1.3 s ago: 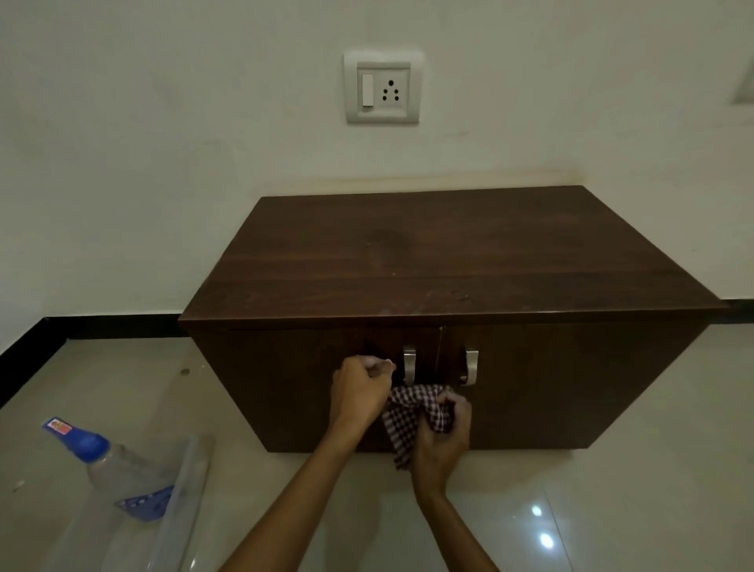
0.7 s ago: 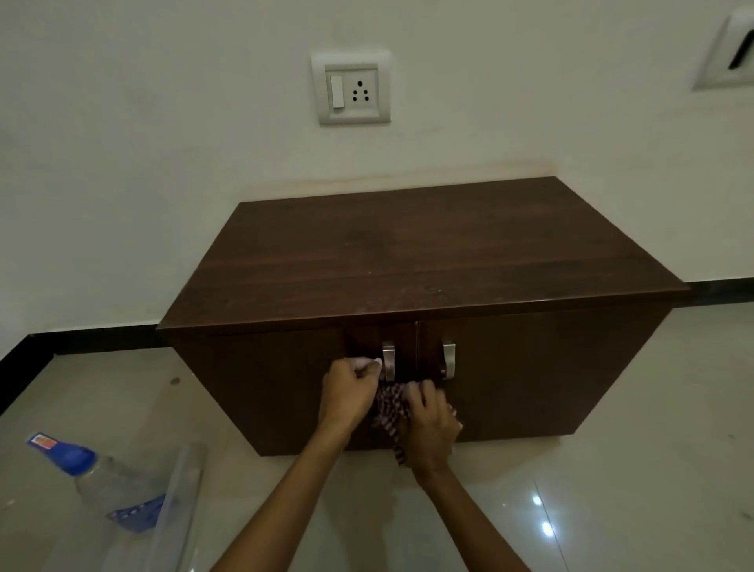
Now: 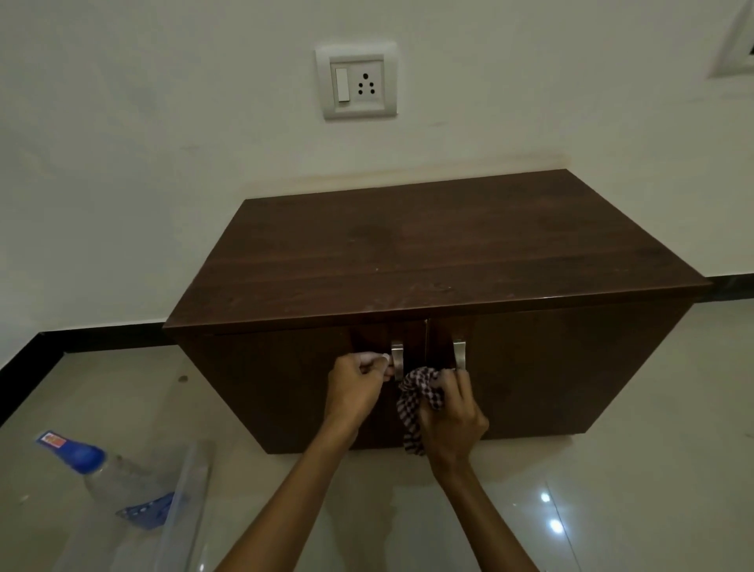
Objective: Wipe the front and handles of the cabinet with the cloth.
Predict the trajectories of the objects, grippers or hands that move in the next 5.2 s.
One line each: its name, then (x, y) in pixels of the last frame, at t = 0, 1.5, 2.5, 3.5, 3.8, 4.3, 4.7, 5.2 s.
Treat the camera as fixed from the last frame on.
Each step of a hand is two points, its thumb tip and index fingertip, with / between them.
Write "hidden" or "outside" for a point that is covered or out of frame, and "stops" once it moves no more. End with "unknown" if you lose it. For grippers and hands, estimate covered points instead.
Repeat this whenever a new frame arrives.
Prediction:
maroon and white checkered cloth: (422, 403) (434, 297) (469, 403) (454, 379) (458, 378) (466, 393) (500, 389) (480, 389)
left hand: (384, 354)/(395, 358) (382, 349)/(403, 362) (429, 344)/(457, 354) (424, 342)/(453, 351) (425, 342)/(456, 355) (420, 346)/(452, 353) (423, 347)/(457, 352) (420, 341)/(454, 355)
right hand: (427, 385)/(434, 377) (423, 264)/(415, 233) (475, 384)/(481, 374) (463, 347)/(475, 355) (479, 348)/(483, 354) (450, 393)/(456, 373) (466, 383)/(456, 375) (467, 369)/(482, 356)

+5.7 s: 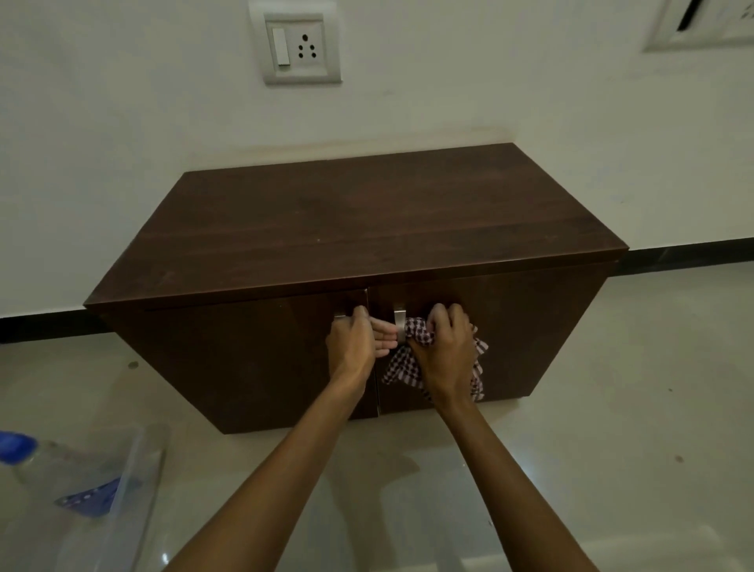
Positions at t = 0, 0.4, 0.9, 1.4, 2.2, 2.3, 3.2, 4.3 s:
maroon and white checkered cloth: (430, 356) (407, 359) (430, 355) (447, 359) (390, 335) (382, 336) (397, 355) (424, 331)
left hand: (358, 307)/(396, 327) (355, 309)/(392, 330) (360, 307)/(394, 327) (362, 304)/(393, 317) (290, 320)/(328, 328) (294, 320)/(325, 324) (324, 316)/(343, 330) (357, 333)/(373, 342)
right hand: (412, 337)/(428, 324) (415, 327)/(432, 334) (423, 344)/(427, 328) (412, 360)/(416, 334) (345, 327)/(338, 307) (332, 323)/(328, 309) (363, 389)/(348, 380) (401, 348)/(395, 326)

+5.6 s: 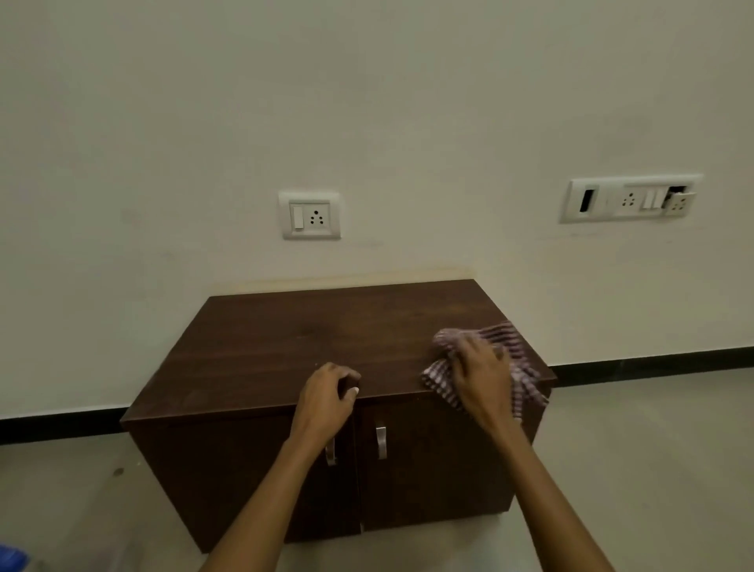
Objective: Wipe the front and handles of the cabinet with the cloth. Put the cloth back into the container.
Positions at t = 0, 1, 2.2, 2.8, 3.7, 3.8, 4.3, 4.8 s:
maroon and white checkered cloth: (485, 368) (179, 383) (411, 295) (428, 356) (364, 295) (333, 302) (227, 351) (236, 362)
left hand: (354, 386)/(359, 370) (112, 370)/(119, 372) (343, 317)/(342, 304) (382, 360)/(384, 350) (334, 284)/(335, 285) (298, 278)/(302, 271) (259, 278)/(248, 257) (244, 280)/(223, 251)
right hand: (453, 353)/(444, 338) (122, 416)/(118, 386) (381, 293)/(386, 277) (394, 362)/(387, 341) (395, 258)/(375, 246) (371, 262)/(347, 255) (268, 265)/(283, 287) (234, 337)/(233, 333)

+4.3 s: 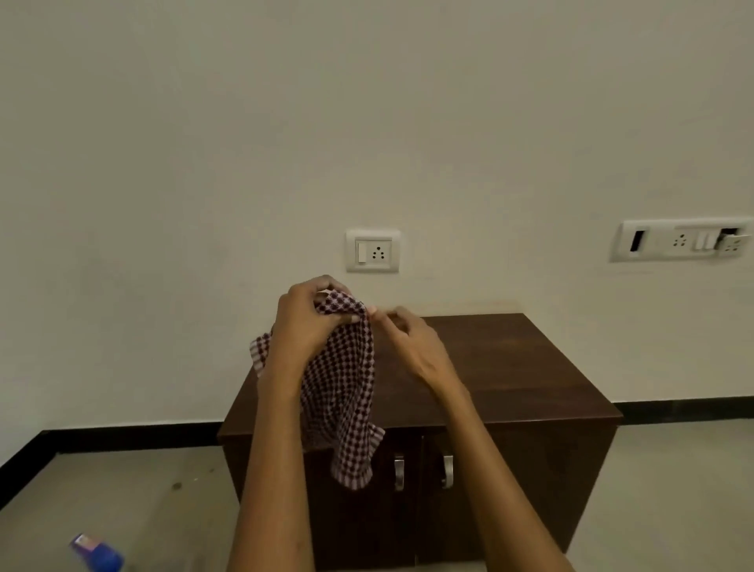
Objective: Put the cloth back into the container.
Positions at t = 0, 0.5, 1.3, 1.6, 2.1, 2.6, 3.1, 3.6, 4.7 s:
maroon and white checkered cloth: (332, 377) (336, 387) (365, 372) (362, 370) (361, 363) (334, 317) (226, 363) outside outside
left hand: (361, 313)/(353, 294) (345, 313)/(327, 288) (304, 316)/(348, 332) (332, 336)/(351, 342) (326, 327)/(332, 332) (307, 285)/(296, 286) (192, 357)/(182, 330) outside/(16, 565) outside
right hand: (372, 303)/(372, 320) (334, 364)/(332, 361) (394, 347)/(377, 333) (385, 361)/(374, 327) (383, 334)/(380, 322) (370, 283)/(378, 280) (269, 339)/(267, 315) (138, 550)/(157, 510) outside

